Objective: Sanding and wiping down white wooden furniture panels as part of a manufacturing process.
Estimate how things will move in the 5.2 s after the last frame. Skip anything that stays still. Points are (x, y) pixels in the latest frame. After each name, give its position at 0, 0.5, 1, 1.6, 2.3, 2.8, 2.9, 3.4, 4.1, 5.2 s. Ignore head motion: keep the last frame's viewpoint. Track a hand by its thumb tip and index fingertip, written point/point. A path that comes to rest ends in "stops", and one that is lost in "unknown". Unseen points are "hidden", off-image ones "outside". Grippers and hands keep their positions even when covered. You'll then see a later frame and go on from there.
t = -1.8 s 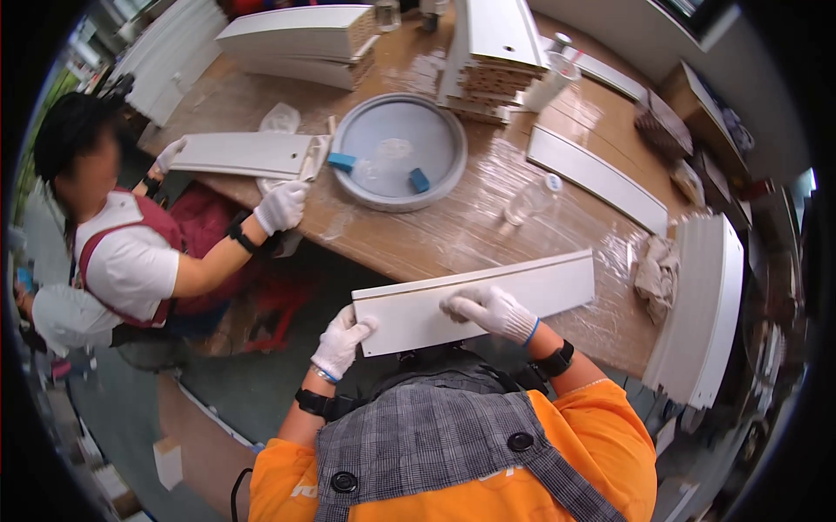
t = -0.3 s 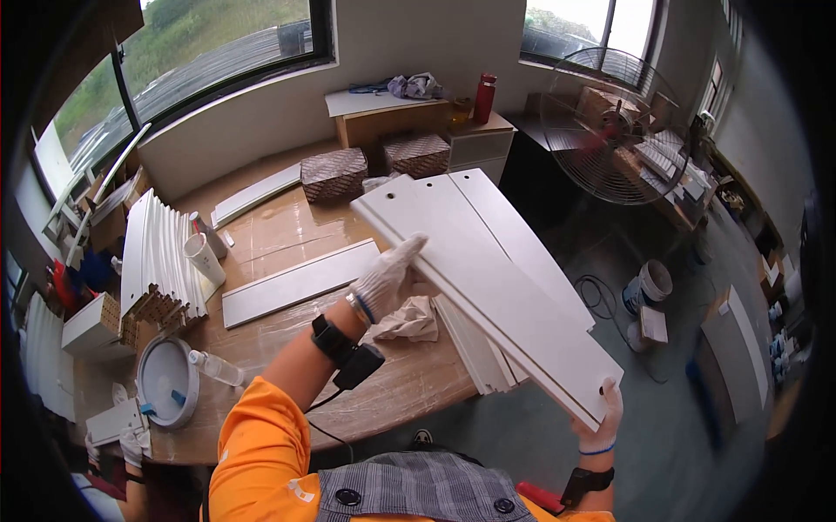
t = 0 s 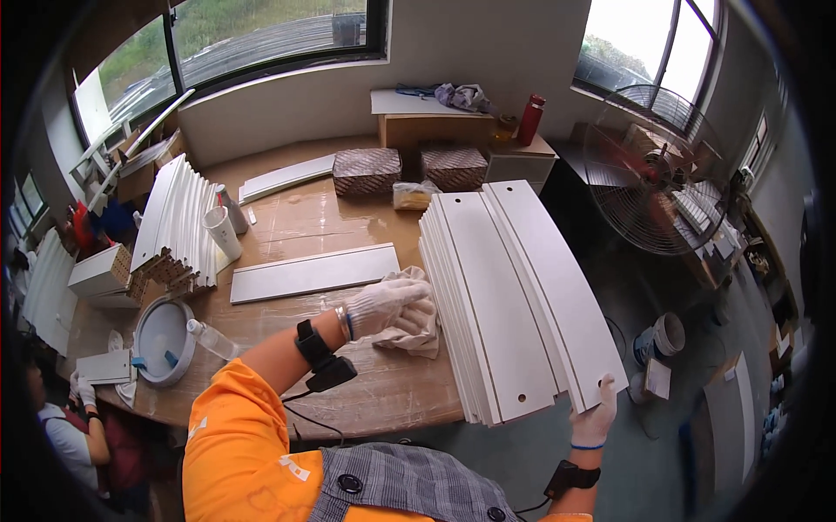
white grooved wooden panel: (564, 284) (557, 274) (553, 278) (553, 266) stops
white grooved wooden panel: (315, 274) (315, 274) (315, 274) (315, 274) (315, 274) (315, 274) (316, 280) (304, 276) (255, 366) (311, 408)
beige wiping cloth: (410, 320) (410, 320) (410, 320) (410, 320) (410, 320) (410, 320) (410, 320) (410, 320) (414, 311) (391, 429)
left hand: (424, 287)/(433, 296) (328, 304)/(342, 309) (324, 319)/(336, 323) (290, 346)/(302, 347) (148, 313)/(161, 312) (209, 303)/(215, 302) (214, 300)/(219, 299) (235, 284)/(241, 292) (109, 387)/(116, 372) (234, 426)/(227, 414)
right hand: (613, 377)/(599, 370) (606, 356)/(594, 348) (605, 356)/(588, 349) (601, 354)/(613, 340) (493, 322)/(492, 293) (399, 260)/(414, 259) (403, 268)/(418, 264) (413, 253)/(434, 260) (411, 305)/(422, 284) (400, 385)/(409, 373)

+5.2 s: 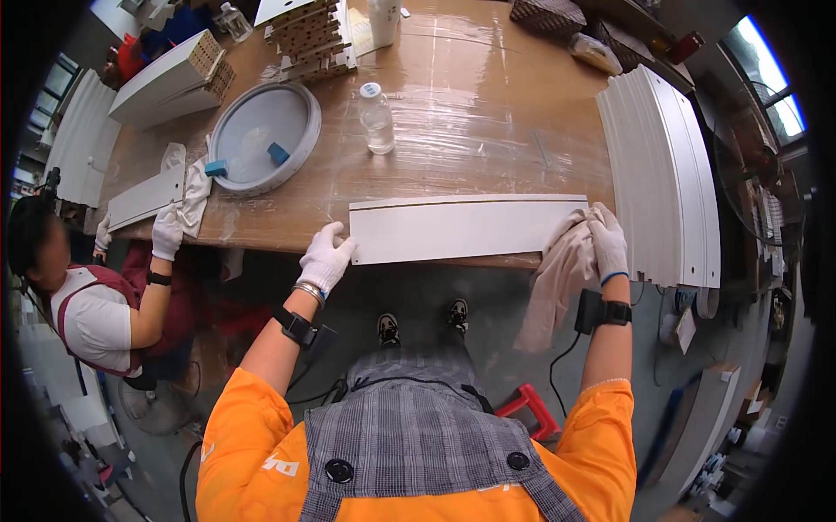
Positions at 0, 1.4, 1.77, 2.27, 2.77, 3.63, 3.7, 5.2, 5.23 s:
white grooved wooden panel: (470, 228) (465, 233) (472, 230) (462, 226) (476, 225) (472, 223) (472, 223) (471, 252) (471, 250)
beige wiping cloth: (564, 268) (562, 267) (610, 290) (541, 229) (425, 263) (563, 283) (569, 277) (483, 240) (500, 234)
left hand: (356, 245)/(342, 230) (346, 259)/(331, 227) (346, 259)/(336, 223) (359, 255)/(347, 226) (354, 246)/(355, 227) (340, 266)/(318, 246) (342, 256)/(319, 240) (375, 261)/(396, 253) (380, 265)/(397, 255)
right hand: (583, 223)/(584, 214) (598, 223)/(610, 223) (647, 259)/(634, 250) (554, 197)/(573, 177) (392, 293)/(381, 259) (580, 260)/(566, 255) (587, 252)/(573, 248) (504, 241)/(515, 208) (514, 236)/(528, 210)

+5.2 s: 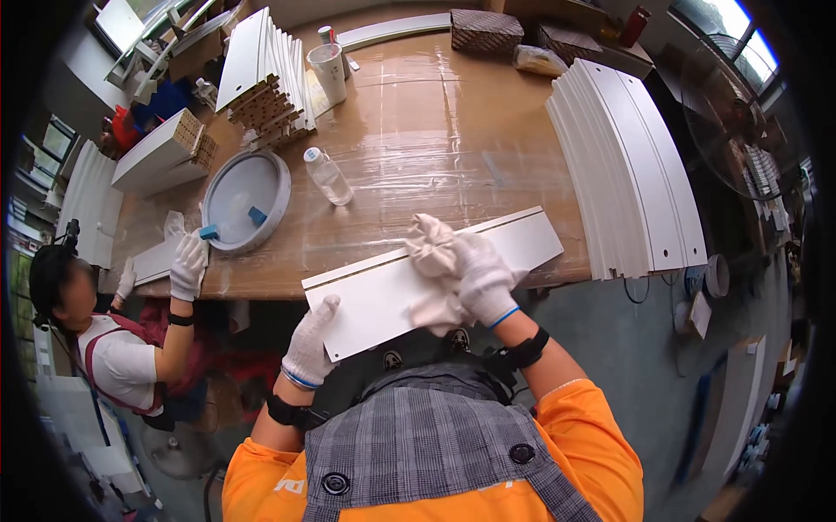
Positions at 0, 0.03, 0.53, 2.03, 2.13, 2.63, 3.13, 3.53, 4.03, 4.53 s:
white grooved wooden panel: (438, 281) (437, 279) (428, 253) (389, 313) (386, 322) (385, 328) (395, 316) (395, 299) (389, 286) (389, 290)
beige wiping cloth: (438, 268) (455, 259) (531, 187) (558, 135) (547, 145) (394, 273) (455, 217) stops
left hand: (328, 298)/(351, 290) (332, 301)/(353, 292) (349, 339)/(339, 292) (334, 432)/(338, 426) (327, 430)/(330, 424) (322, 422)/(305, 409) (276, 422)/(273, 391) (279, 410)/(289, 379) (279, 395)/(299, 366) (278, 393)/(301, 362)
right hand: (461, 265)/(468, 232) (473, 259)/(483, 232) (533, 195)/(538, 166) (546, 137)/(553, 109) (516, 168)/(543, 114) (401, 267)/(394, 240) (458, 209)/(459, 184) (444, 214)/(455, 184) (451, 207)/(456, 181) (445, 215)/(453, 182)

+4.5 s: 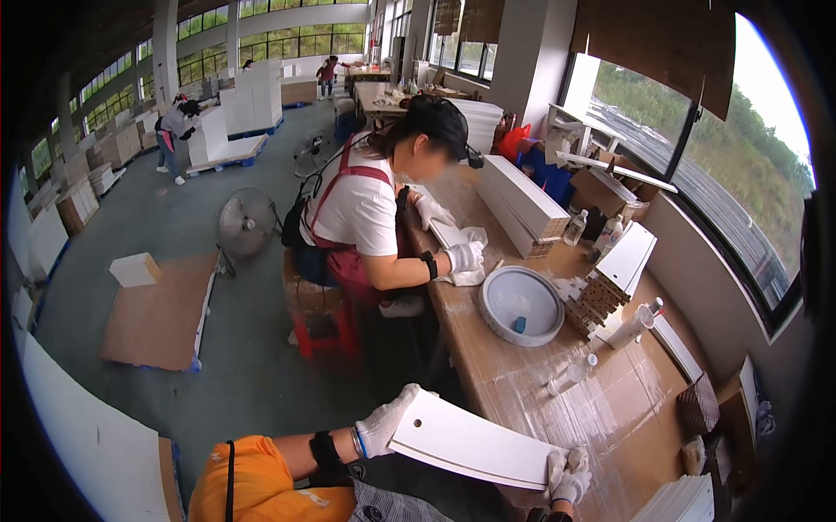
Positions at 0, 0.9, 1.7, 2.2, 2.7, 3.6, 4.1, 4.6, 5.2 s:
white grooved wooden panel: (477, 446) (476, 446) (483, 449) (477, 446) (471, 449) (474, 448) (516, 454) (520, 459) (520, 459)
beige wiping cloth: (562, 468) (562, 468) (489, 450) (523, 459) (533, 489) outside outside outside outside
clear plastic bottle with white cap: (572, 375) (572, 375) (572, 375) (572, 375) (572, 375) (572, 375) (572, 375) (571, 372) (545, 424)
left hand: (413, 387)/(439, 401) (409, 390)/(439, 402) (424, 411)/(435, 398) (405, 374)/(438, 385) (405, 374)/(424, 385) (402, 381)/(414, 395) (487, 376)/(477, 384) (562, 398)/(564, 363) (521, 423)/(547, 419)
right hand: (561, 465)/(586, 459) (560, 462)/(585, 459) (496, 454)/(516, 429) (515, 451)/(539, 436) (530, 490)/(550, 482) outside/(618, 518) outside outside outside

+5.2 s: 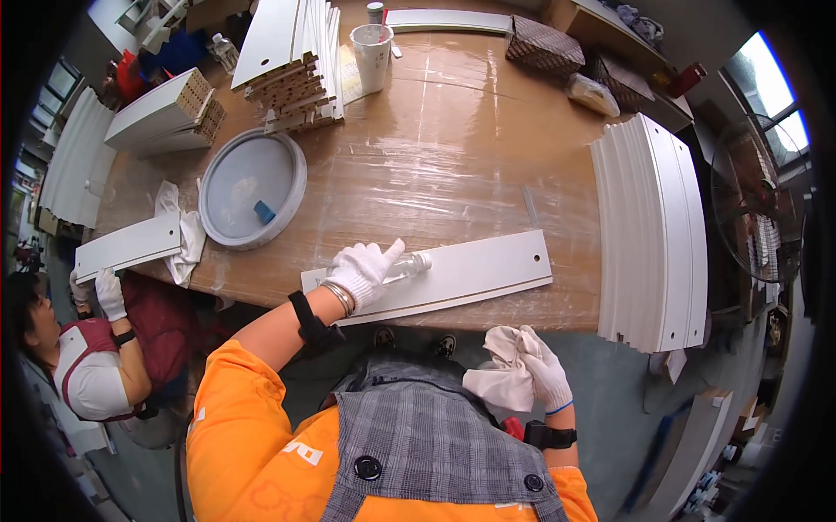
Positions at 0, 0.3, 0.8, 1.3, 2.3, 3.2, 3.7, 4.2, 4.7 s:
beige wiping cloth: (504, 369) (518, 379) (525, 386) (505, 373) (479, 281) (494, 281) (499, 281) hidden hidden
clear plastic bottle with white cap: (398, 269) (453, 258) (496, 256) (417, 210) (385, 182) stops
left hand: (384, 279)/(399, 241) (440, 258)/(448, 232) (466, 257)/(482, 228) (405, 233)/(400, 185) (359, 283)/(347, 257) (362, 284)/(349, 258) (368, 284)/(354, 259) (379, 276)/(366, 250) (380, 270)/(370, 248)
right hand: (521, 356)/(523, 329) (534, 366)/(534, 341) (539, 373)/(539, 351) (522, 355)/(520, 336) (515, 243)/(527, 235) (522, 241)/(532, 234) (529, 241)/(534, 240) (463, 222)/(471, 211) (361, 243)/(361, 225)

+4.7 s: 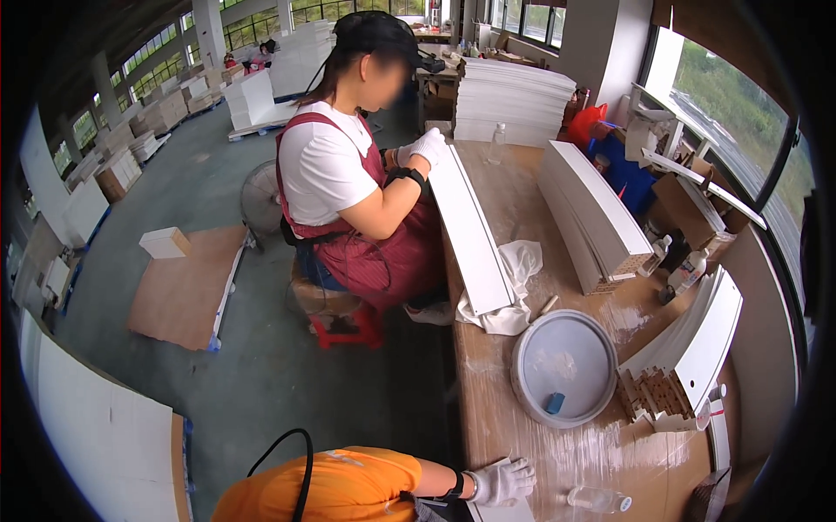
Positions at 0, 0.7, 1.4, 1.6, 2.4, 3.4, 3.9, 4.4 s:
white grooved wooden panel: (506, 514) outside outside outside outside outside outside outside
beige wiping cloth: hidden hidden (489, 500) (487, 479) (492, 486) (473, 502) outside outside
left hand: (512, 503)/(528, 488) (505, 493)/(524, 481) (451, 481)/(461, 470) (455, 479)/(463, 467) (458, 480)/(462, 470) (466, 462)/(456, 472) (468, 462)/(450, 467) (466, 455)/(448, 457)
right hand: (534, 482)/(547, 473) (516, 479)/(531, 467) (487, 491)/(509, 481) (486, 473)/(507, 462) (494, 477)/(506, 471) (452, 507)/(461, 501) outside outside

